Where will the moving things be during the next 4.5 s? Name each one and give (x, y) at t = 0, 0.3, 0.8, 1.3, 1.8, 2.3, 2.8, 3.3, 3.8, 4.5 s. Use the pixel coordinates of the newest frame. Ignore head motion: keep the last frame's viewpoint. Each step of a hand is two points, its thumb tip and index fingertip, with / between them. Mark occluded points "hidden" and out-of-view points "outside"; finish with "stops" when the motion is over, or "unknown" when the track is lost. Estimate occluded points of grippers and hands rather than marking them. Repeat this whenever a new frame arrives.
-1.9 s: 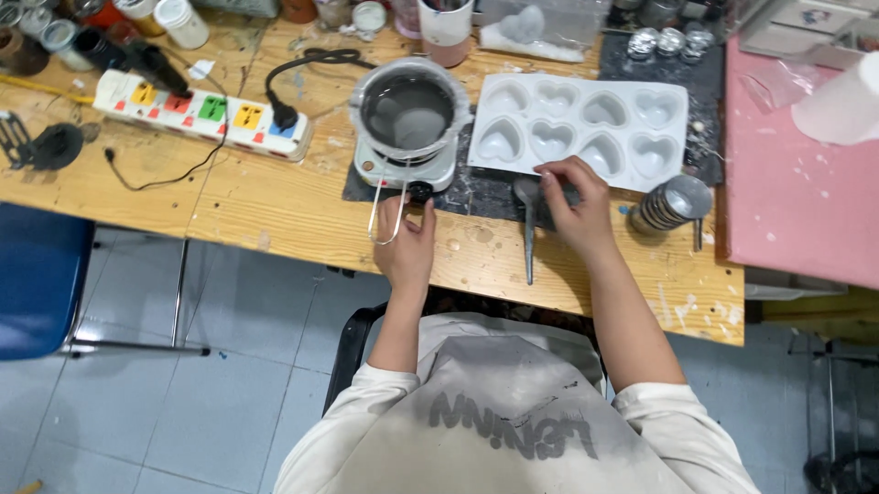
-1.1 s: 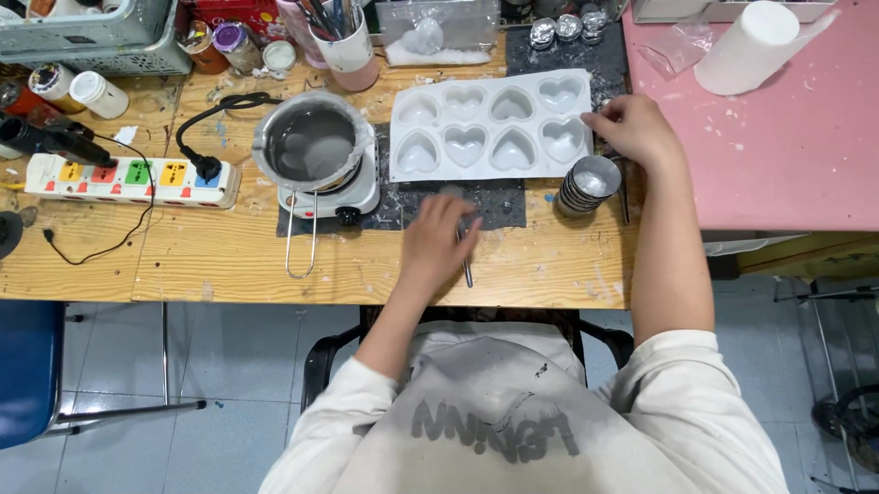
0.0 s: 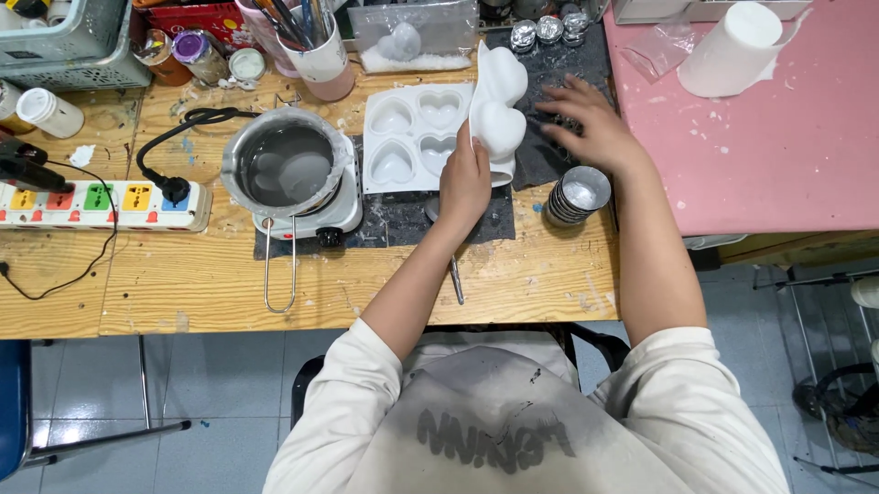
stack of small metal tins: (577, 198) (577, 198) (577, 198) (577, 198) (577, 198) (577, 198) (577, 198) (577, 198) (568, 194) (682, 111)
left hand: (480, 142)/(470, 116) (482, 142)/(473, 115) (503, 156)/(489, 115) (530, 184)/(545, 151) (536, 177)/(540, 149) (526, 177)/(523, 139) (516, 169)/(548, 130) (513, 167)/(545, 129) (512, 169)/(540, 130) (517, 175)/(535, 141)
right hand: (547, 128)/(539, 105) (556, 136)/(550, 121) (563, 138)/(565, 127) (562, 146)/(560, 129) (564, 145)/(562, 129) (568, 145)/(567, 131) (565, 143)/(567, 132) (588, 128)/(587, 114) (567, 226)/(560, 171) (648, 130)/(718, 70)

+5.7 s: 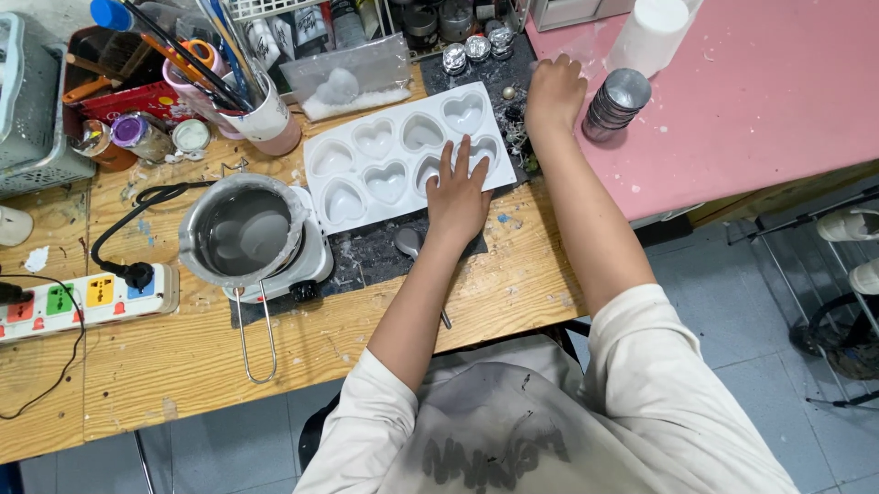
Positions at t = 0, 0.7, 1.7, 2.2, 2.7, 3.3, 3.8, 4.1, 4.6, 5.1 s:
small clear zip bag: (577, 58) (498, 152) (455, 181) (477, 193) (482, 198) (481, 195) (480, 195) (467, 178) (466, 180) (475, 176)
left hand: (486, 197)/(484, 159) (484, 184)/(472, 171) (477, 197)/(460, 151) (491, 218)/(484, 164) (500, 209)/(478, 170) (498, 213)/(481, 171) (502, 213)/(482, 171) (501, 198)/(478, 145) (506, 201)/(477, 142) (501, 195)/(474, 137)
right hand: (549, 76)/(553, 75) (486, 187)/(501, 186) (520, 149)/(530, 137) (514, 183)/(485, 153) (507, 153)/(496, 129) (503, 143)/(505, 136) (511, 124)/(517, 119) (500, 152)/(501, 144) (520, 135)/(521, 130) (532, 174)/(536, 164)

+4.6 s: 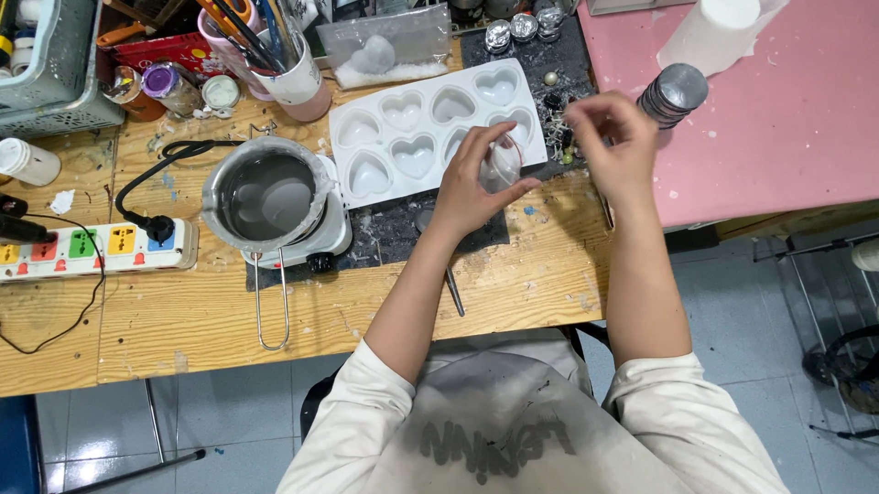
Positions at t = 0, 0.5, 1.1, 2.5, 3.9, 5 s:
right hand: (564, 122)/(565, 117) (567, 165)/(572, 154) (531, 161)/(527, 147) (534, 157)/(528, 134) (545, 130)/(558, 123) (560, 137)/(555, 126)

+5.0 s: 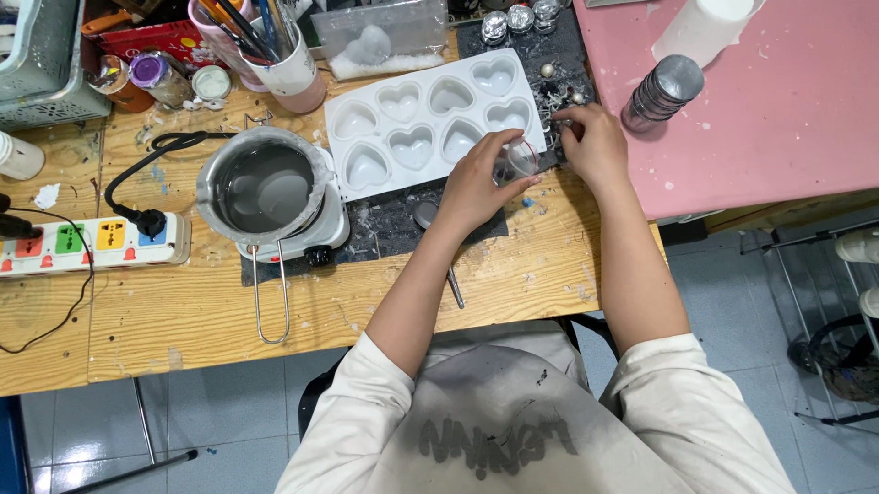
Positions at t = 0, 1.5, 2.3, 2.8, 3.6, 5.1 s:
right hand: (561, 129)/(557, 118) (555, 124)/(557, 114) (561, 126)/(560, 117) (564, 120)/(566, 108) (559, 123)/(555, 111) (579, 103)/(589, 104)

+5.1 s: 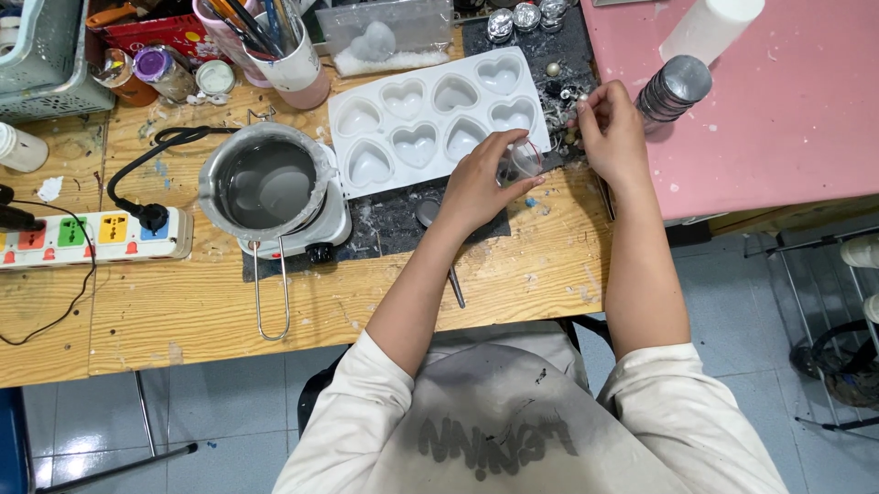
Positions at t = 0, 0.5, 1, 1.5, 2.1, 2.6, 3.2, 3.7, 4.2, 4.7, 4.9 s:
small clear zip bag: (521, 162) (530, 166) (531, 170) (534, 174) (516, 158) stops
left hand: (543, 184)/(526, 132) (550, 194)/(538, 131) (550, 200)/(552, 139) (553, 203)/(555, 140) (542, 181)/(522, 115) stops
right hand: (583, 102)/(593, 103) (570, 113)/(579, 111) (554, 124)/(560, 120) (568, 108)/(572, 103) (587, 118)/(592, 110) (569, 140)/(572, 128) (556, 118)/(556, 104) (572, 129)/(581, 122) (558, 120)/(554, 116) (568, 130)/(578, 120) (572, 116)/(583, 108)

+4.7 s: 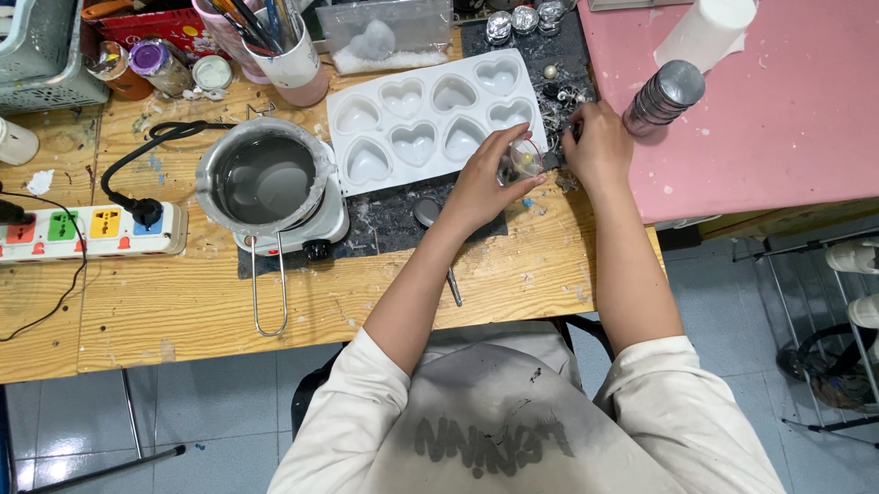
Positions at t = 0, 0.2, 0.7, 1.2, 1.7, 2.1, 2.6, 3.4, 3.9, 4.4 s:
left hand: (544, 182)/(529, 121) (543, 183)/(527, 122) (541, 182)/(525, 118) (541, 182)/(523, 122) (543, 180)/(522, 118) (546, 189)/(537, 126) (548, 183)/(523, 110) (548, 183)/(521, 112) (545, 176)/(535, 138) (544, 187)/(530, 133)
right hand: (568, 132)/(577, 122) (571, 118)/(582, 111) (577, 95)/(573, 86) (552, 77)/(553, 66) (535, 132)/(536, 118) (553, 94)/(554, 76) (566, 90)/(580, 81) (538, 167)/(541, 155) (571, 135)/(577, 118) (576, 153)/(587, 145)

